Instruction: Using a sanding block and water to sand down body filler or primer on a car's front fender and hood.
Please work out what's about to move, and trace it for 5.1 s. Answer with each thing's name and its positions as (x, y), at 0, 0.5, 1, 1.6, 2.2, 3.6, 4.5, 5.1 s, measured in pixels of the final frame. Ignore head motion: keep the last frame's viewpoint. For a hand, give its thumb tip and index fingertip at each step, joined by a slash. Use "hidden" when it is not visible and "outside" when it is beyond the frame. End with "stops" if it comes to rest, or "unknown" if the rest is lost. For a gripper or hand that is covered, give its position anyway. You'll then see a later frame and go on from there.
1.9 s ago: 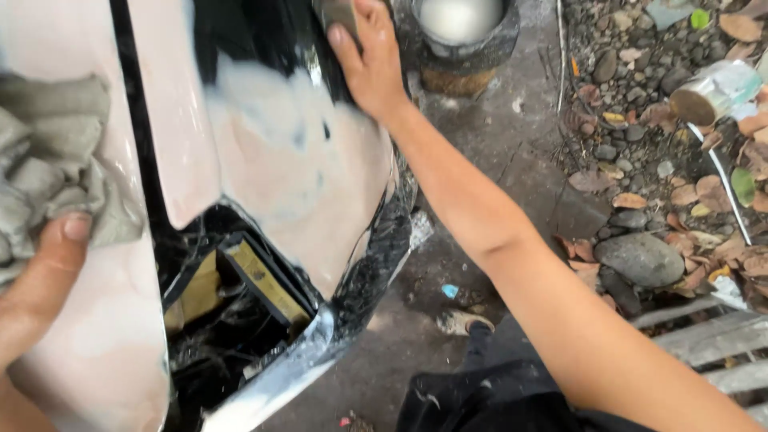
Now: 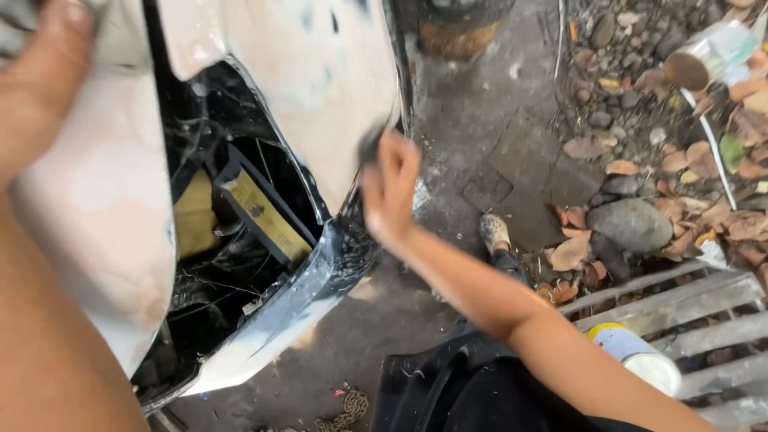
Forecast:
gray cloth rag: hidden (75, 0) (25, 75) outside outside outside outside outside
small black sanding block: (373, 146) (305, 90) (49, 208) (90, 232) (67, 286) (66, 217) outside outside
right hand: (366, 168)/(377, 137) (317, 98)/(322, 53) (61, 180)/outside (117, 247)/(78, 196) (88, 310)/(68, 302) (82, 185)/outside (43, 43)/outside outside

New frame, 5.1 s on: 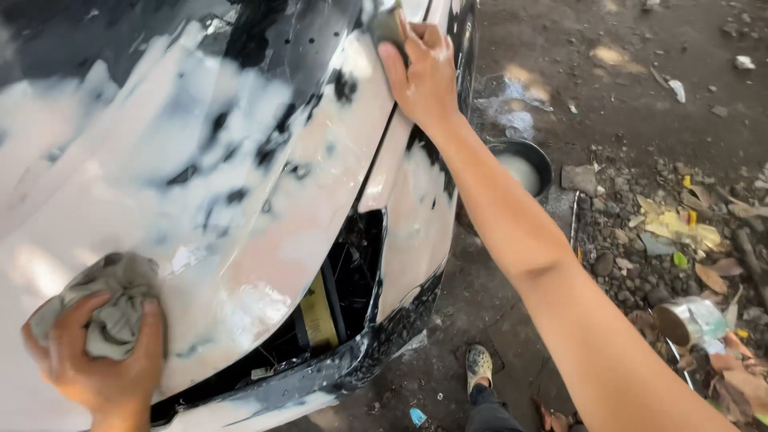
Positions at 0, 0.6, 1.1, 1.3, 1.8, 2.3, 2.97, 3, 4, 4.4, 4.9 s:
gray cloth rag: (110, 306) (264, 177) (263, 182) (266, 184) (263, 173) (259, 165) (267, 170) (268, 171) (267, 170) (268, 166) (331, 207)
small black sanding block: (389, 29) (367, 26) outside outside (448, 26) (388, 190) (408, 153) (423, 119) outside outside (435, 184)
left hand: (154, 307)/(116, 304) (295, 188)/(269, 156) (297, 191)/(268, 158) (298, 193)/(269, 159) (298, 179)/(271, 148) (297, 174)/(269, 151) (301, 182)/(272, 156) (302, 181)/(273, 157) (302, 180)/(274, 149) (315, 181)/(275, 134) (321, 217)/(317, 190)
right hand: (371, 79)/(382, 45) (382, 36)/(380, 15) outside outside (434, 74)/(432, 42) (396, 152)/(402, 128) (405, 169)/(416, 142) (413, 154)/(424, 127) (457, 15)/outside (465, 2)/(465, 9) (427, 195)/(418, 160)

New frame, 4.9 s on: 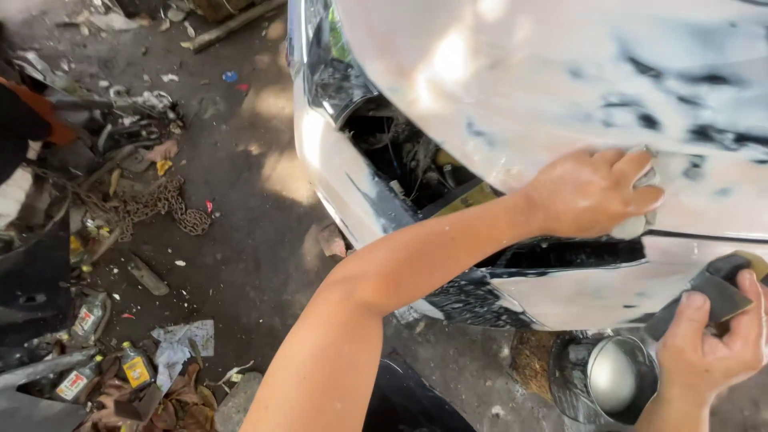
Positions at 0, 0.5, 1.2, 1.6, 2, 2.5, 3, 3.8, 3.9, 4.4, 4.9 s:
gray cloth rag: (638, 202) (414, 95) (254, 229) (243, 250) (229, 254) (246, 261) (279, 258) (331, 269) (333, 275) (365, 261) (353, 260)
small black sanding block: (708, 300) (473, 149) (520, 147) (537, 161) (515, 162) (471, 149) (742, 176) outside outside outside (722, 188)
left hand: (621, 195)/(657, 183) (416, 116)/(409, 88) (265, 235)/(263, 221) (249, 258)/(248, 245) (239, 263)/(236, 248) (256, 268)/(252, 252) (279, 271)/(283, 250) (341, 284)/(341, 262) (342, 288)/(343, 267) (366, 287)/(370, 265) (358, 282)/(366, 259)
right hand: (689, 295)/(731, 275) (473, 165)/(493, 152) (502, 163)/(505, 152) (516, 169)/(530, 151) (490, 149)/(504, 143) (444, 163)/(456, 136) (649, 195)/(667, 184) outside (765, 208)/outside outside (727, 215)/(738, 204)

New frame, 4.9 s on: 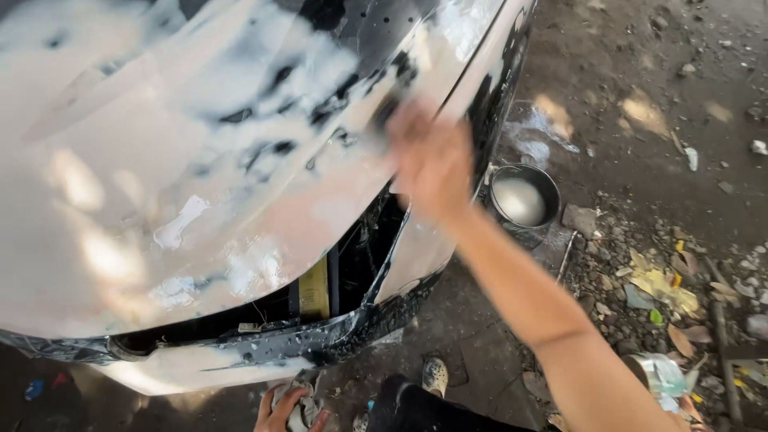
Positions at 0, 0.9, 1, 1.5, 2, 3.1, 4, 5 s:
gray cloth rag: (298, 406) (361, 164) (415, 130) (563, 91) (503, 181) (499, 208) (590, 74) outside
small black sanding block: (389, 114) (608, 322) (616, 319) (638, 227) (536, 197) hidden hidden hidden
left hand: (321, 412)/(305, 390) (373, 169)/(362, 162) (426, 127)/(402, 121) (573, 118)/(557, 99) (518, 184)/(501, 176) (491, 207)/(489, 212) (604, 28)/(578, 31) outside
right hand: (411, 126)/(408, 112) (605, 321)/(605, 307) (611, 318)/(614, 306) (639, 223)/(629, 227) (535, 191)/(535, 185) (497, 191)/(493, 198) (607, 41)/(572, 65) outside

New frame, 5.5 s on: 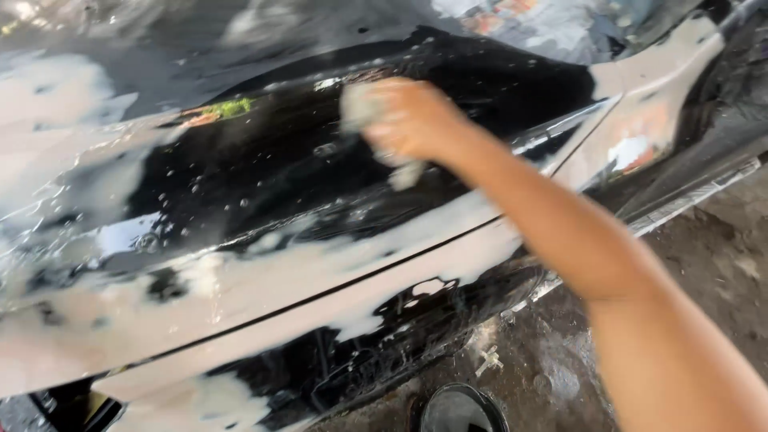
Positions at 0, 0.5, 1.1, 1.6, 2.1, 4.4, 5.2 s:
gray cloth rag: (370, 120) (193, 186) outside (404, 198) (631, 297) hidden hidden
long brown wooden block: hidden hidden outside outside outside (457, 430) (457, 430)

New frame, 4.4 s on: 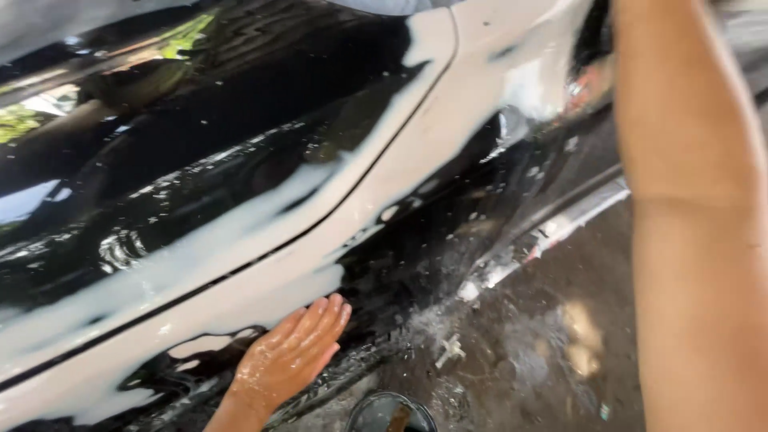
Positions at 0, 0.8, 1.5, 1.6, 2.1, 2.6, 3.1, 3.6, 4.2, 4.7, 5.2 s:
gray cloth rag: hidden hidden (470, 143) (332, 223) outside outside (418, 365) (2, 425) outside (378, 348) (399, 430)
left hand: (336, 341)/(343, 303) (336, 349)/(345, 312) (336, 351)/(342, 313) (330, 354)/(334, 321) (224, 430)/(227, 387) (216, 408)/(206, 371) outside/(217, 395) outside outside (289, 401)/(315, 347) (315, 403)/(334, 362)

